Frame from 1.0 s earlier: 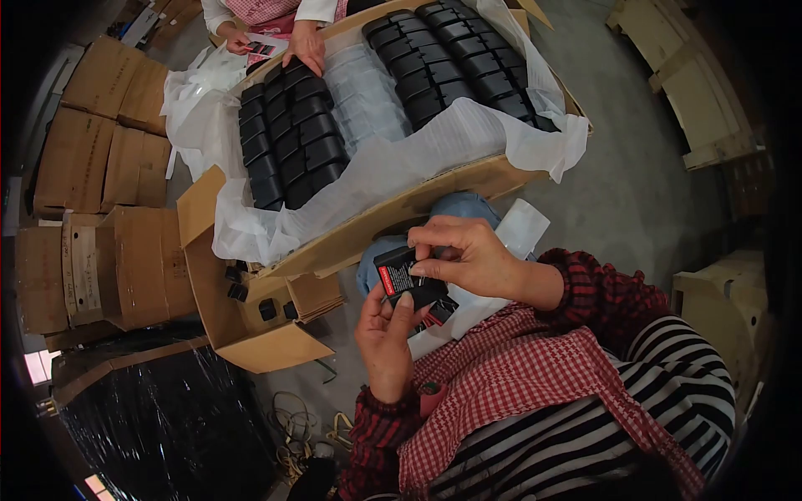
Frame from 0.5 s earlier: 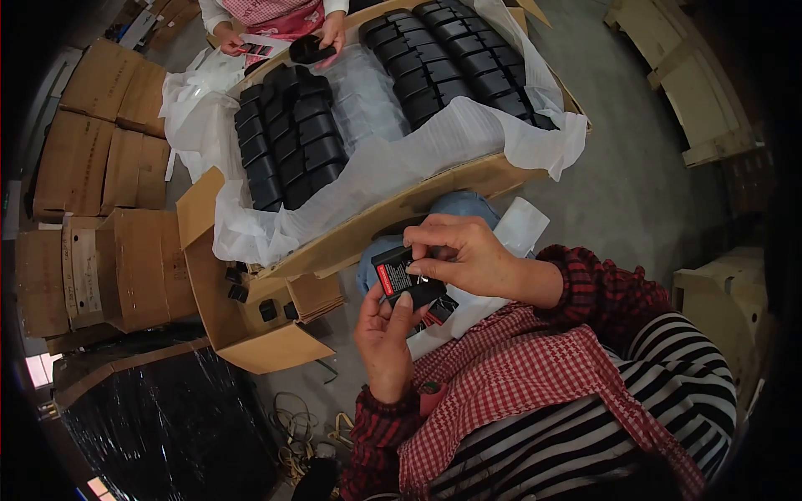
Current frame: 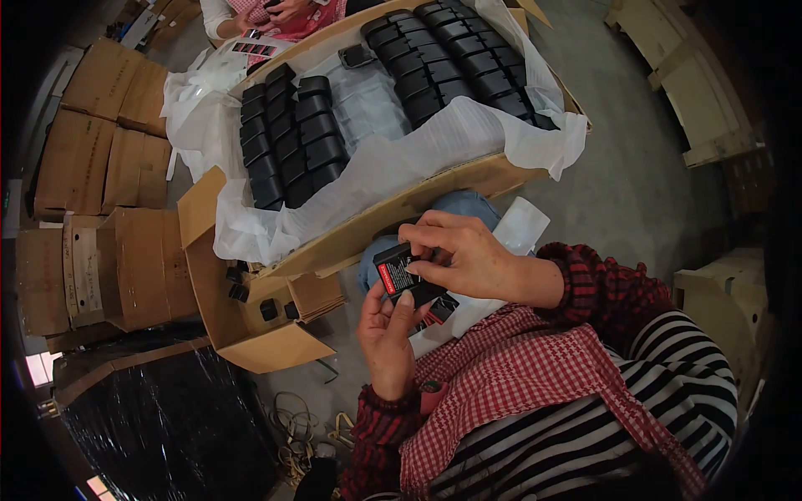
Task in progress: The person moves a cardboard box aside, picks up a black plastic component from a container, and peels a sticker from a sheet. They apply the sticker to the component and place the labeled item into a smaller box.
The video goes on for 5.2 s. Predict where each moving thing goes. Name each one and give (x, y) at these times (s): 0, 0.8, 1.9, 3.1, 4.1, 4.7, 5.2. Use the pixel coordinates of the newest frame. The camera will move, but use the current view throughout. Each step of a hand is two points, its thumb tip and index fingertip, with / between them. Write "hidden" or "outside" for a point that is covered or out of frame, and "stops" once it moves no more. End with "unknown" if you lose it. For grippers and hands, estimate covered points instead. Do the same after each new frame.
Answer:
black plastic component with red and black label: (410, 274) (416, 276) (337, 321) hidden hidden hidden hidden
black plastic component: hidden hidden hidden (428, 138) (436, 102) (430, 251) (436, 276)
left hand: (403, 295)/(393, 271) (411, 295)/(401, 274) (301, 319)/(315, 310) (400, 281)/(388, 265) (369, 291)/(370, 267) (395, 241)/(396, 218) (460, 290)/(407, 246)
right hand: (419, 267)/(402, 238) (417, 271)/(411, 220) (428, 218)/(419, 214) (438, 171)/(411, 157) (474, 129)/(443, 90) (476, 235)/(437, 239) (421, 275)/(413, 249)

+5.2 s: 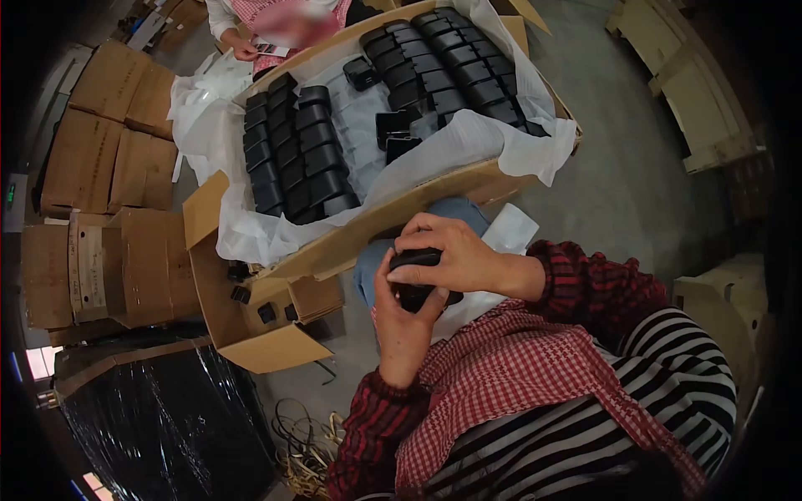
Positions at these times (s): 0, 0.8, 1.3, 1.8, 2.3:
black plastic component: (420, 278) (369, 296) (386, 268) (399, 271) (400, 311)
white sticker sheet: (479, 298) (459, 294) (444, 302) (450, 299) (455, 305)
left hand: (442, 291)/(394, 249) (382, 298)/(371, 284) (402, 289)/(404, 282) (416, 293)/(415, 284) (395, 309)/(414, 313)
right hand: (404, 276)/(398, 252) (453, 293)/(438, 269) (432, 292)/(419, 263) (436, 286)/(424, 263) (436, 301)/(429, 298)

